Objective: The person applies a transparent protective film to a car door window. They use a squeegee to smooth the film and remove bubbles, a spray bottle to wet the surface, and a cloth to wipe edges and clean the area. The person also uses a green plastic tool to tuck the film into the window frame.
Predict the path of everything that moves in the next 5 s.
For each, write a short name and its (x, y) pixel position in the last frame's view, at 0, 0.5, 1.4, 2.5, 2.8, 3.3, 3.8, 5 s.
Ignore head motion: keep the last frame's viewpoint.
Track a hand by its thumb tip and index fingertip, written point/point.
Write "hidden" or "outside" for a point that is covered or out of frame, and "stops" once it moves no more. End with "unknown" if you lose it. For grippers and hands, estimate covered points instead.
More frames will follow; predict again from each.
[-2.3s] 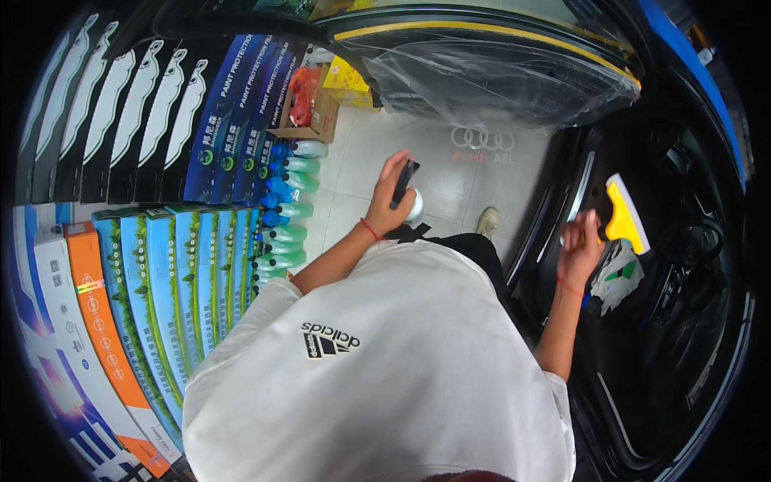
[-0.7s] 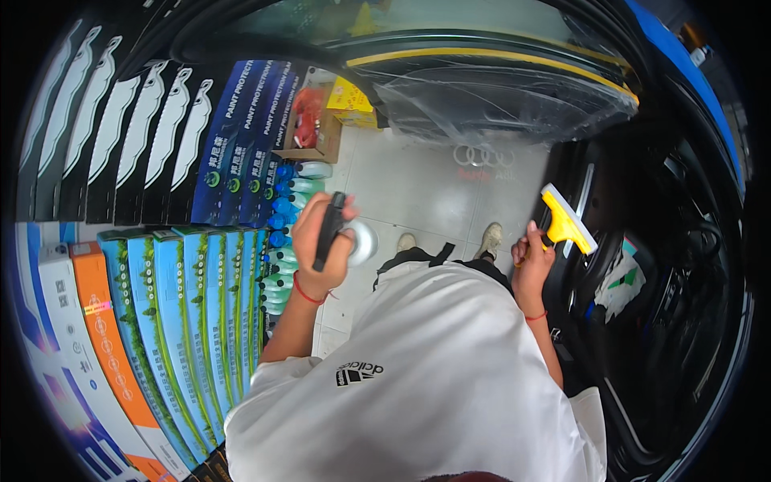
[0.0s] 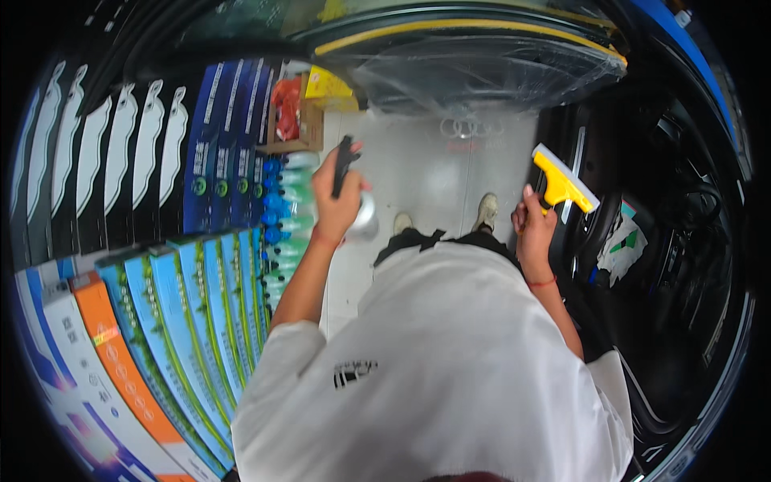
white spray bottle with black trigger: (357, 199) (366, 187) (427, 155) (419, 159) (438, 122) (571, 72) (572, 77) (429, 255)
yellow squeegee: (561, 184) (550, 177) (565, 184) (552, 183) (557, 209) (581, 207) (589, 212) (494, 146)
left hand: (332, 151)/(344, 135) (361, 170)/(362, 154) (435, 143)/(439, 129) (421, 157)/(426, 146) (446, 126)/(444, 109) (567, 80)/(563, 61) (571, 87)/(563, 78) (417, 244)/(404, 211)
right hand: (527, 190)/(530, 208) (516, 186)/(519, 204) (533, 187)/(531, 203) (527, 198)/(530, 214) (536, 224)/(540, 239) (559, 220)/(561, 234) (566, 222)/(568, 237) (487, 173)/(496, 181)

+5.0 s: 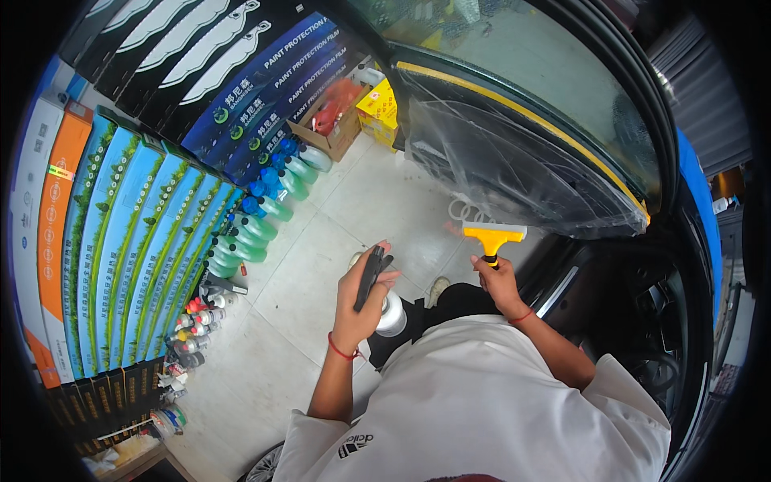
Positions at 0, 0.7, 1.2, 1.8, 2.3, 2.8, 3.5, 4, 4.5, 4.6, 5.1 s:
white spray bottle with black trigger: (383, 301) (352, 268) (316, 275) (231, 135) (231, 177) (306, 238) (344, 259) (378, 270) (323, 260) (304, 252) (248, 253)
yellow squeegee: (493, 237) (474, 233) (418, 102) (389, 51) (364, 15) outside (603, 129) (620, 204) (596, 143) (561, 104) (341, 9)
left hand: (378, 284)/(383, 247) (346, 242)/(341, 219) (306, 245)/(306, 220) (161, 94)/(183, 57) (181, 132)/(189, 142) (289, 192)/(298, 168) (336, 232)/(349, 208) (370, 246)/(380, 222) (312, 247)/(327, 222) (292, 239)/(305, 214) (249, 235)/(257, 214)
right hand: (474, 259)/(478, 270) (462, 254)/(467, 264) (422, 129)/(434, 116) (372, 19)/(397, 28) (372, 31)/(393, 31) (330, 8)/(362, 9) (593, 140)/(606, 152) (630, 204)/(615, 208) (602, 157)/(569, 141) (569, 122)/(525, 101) (350, 22)/(317, 53)

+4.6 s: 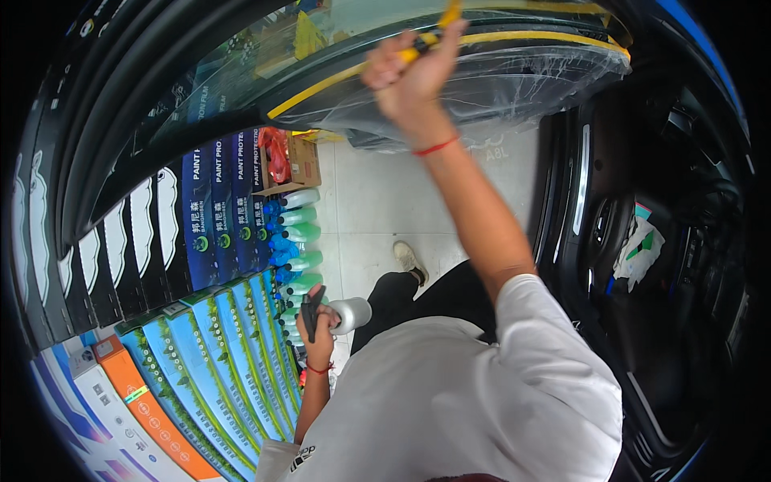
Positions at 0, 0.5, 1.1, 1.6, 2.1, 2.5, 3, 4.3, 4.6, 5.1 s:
white spray bottle with black trigger: (341, 316) (304, 342) (307, 338) (311, 335) (334, 312) (388, 297) (419, 281) (413, 294) stops
yellow squeegee: (446, 18) (185, 134) (192, 113) (365, 46) (240, 101) (530, 29) hidden (569, 28) (571, 26) (559, 22)
left hand: (324, 315)/(319, 287) (294, 329)/(288, 308) (302, 327)/(297, 307) (309, 325)/(308, 304) (330, 299)/(327, 277) (387, 289)/(387, 266) (417, 274)/(420, 250) (408, 283)/(408, 259) stops
right hand: (470, 29)/(407, 50) (195, 144)/(204, 187) (197, 149)/(211, 143) (369, 71)/(385, 72) (266, 120)/(282, 108) (551, 46)/(564, 45) (613, 62)/(621, 70) (586, 39)/(586, 68) (592, 33)/(591, 62) (576, 22)/(577, 48)

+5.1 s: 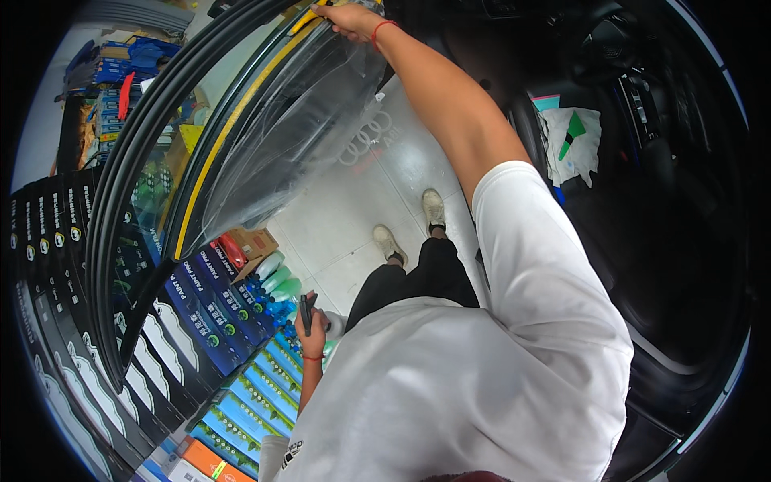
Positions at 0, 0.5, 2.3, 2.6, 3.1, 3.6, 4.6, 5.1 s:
white spray bottle with black trigger: (324, 321) (330, 315) (509, 133) (505, 142) (492, 144) stops
yellow squeegee: (306, 18) (266, 158) (552, 152) stops
white cloth: (571, 145) (571, 145) (565, 157) (576, 155) (607, 169) (562, 247) (341, 299) (252, 348)
green plastic scraper: (572, 131) (572, 131) (579, 132) (618, 146) (665, 198) (619, 330) (480, 272) (335, 271)
left hand: (318, 314)/(313, 295) (326, 306)/(320, 288) (519, 134)/(514, 116) (505, 151)/(500, 124) (459, 200)/(444, 180) (470, 216)/(486, 221) (338, 254)/(327, 241) (326, 294)/(324, 289)
right hand: (310, 9)/(331, 27) (290, 153)/(323, 173) (564, 148)/(576, 153) (599, 154)/(603, 160) (644, 187)/(653, 194) (590, 294)/(589, 294) (485, 260)/(479, 249) (366, 248)/(364, 263)

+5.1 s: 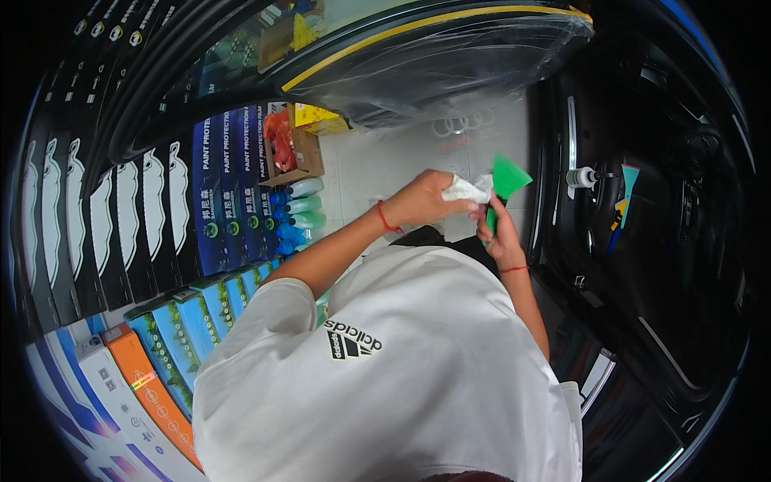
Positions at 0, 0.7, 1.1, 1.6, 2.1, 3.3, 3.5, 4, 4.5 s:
white cloth: (467, 189) (502, 173) (556, 133) (556, 88) (560, 100) (503, 111) (529, 111) (516, 150) (484, 145)
green plastic scraper: (506, 184) (601, 153) (589, 143) (573, 131) (605, 133) (559, 94) (580, 90) (552, 2) (496, 24)
left hand: (473, 206)/(460, 204) (519, 176)/(530, 157) (553, 115)/(551, 115) (559, 85)/(556, 78) (565, 83)/(574, 93) (493, 93)/(513, 107) (525, 94)/(531, 112) (500, 128)/(508, 141) (462, 109)/(478, 118)
right hand: (492, 194)/(479, 208) (595, 179)/(567, 174) (535, 189)/(542, 183) (582, 157)/(584, 173) (614, 171)/(617, 182) (573, 104)/(569, 114) (584, 106)/(580, 115) (556, 5)/(555, 11) (498, 39)/(500, 54)

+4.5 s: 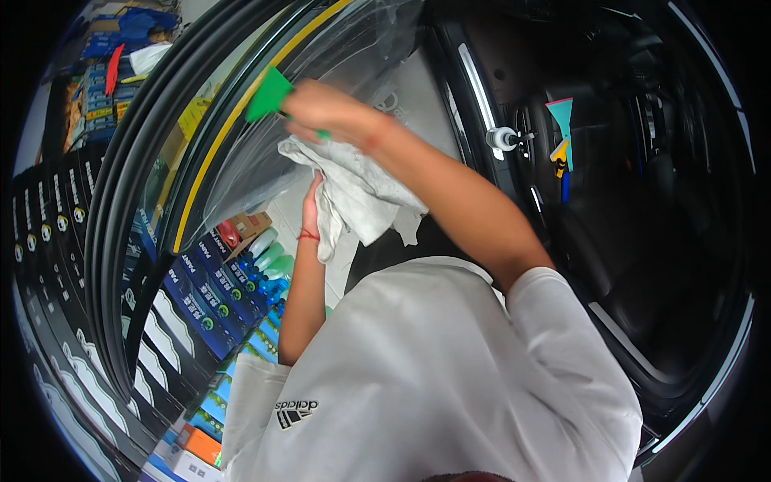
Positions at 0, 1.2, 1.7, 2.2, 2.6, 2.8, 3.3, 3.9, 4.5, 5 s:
white cloth: (355, 193) (389, 46) (263, 159) (229, 259) (233, 272) (282, 267) (201, 353) (181, 334) (211, 262) (239, 239)
green plastic scraper: (272, 96) (321, 9) (210, 129) (183, 236) (224, 310) (205, 354) (145, 361) (157, 336) (149, 267) (167, 237)
left hand: (315, 172)/(339, 166) outside/(357, 3) (221, 126)/(231, 132) (196, 255)/(209, 242) (230, 287)/(231, 270) (250, 280)/(252, 269) (149, 337)/(163, 317) (130, 323)/(141, 307) (156, 244)/(166, 234) (176, 213)/(187, 204)
right hand: (284, 113)/(295, 130) outside (245, 121)/(245, 108) (196, 233)/(209, 217) (243, 326)/(257, 321) (221, 355)/(234, 344) (153, 361)/(165, 367) (135, 328)/(145, 337) (156, 266)/(160, 269) (173, 232)/(174, 236)

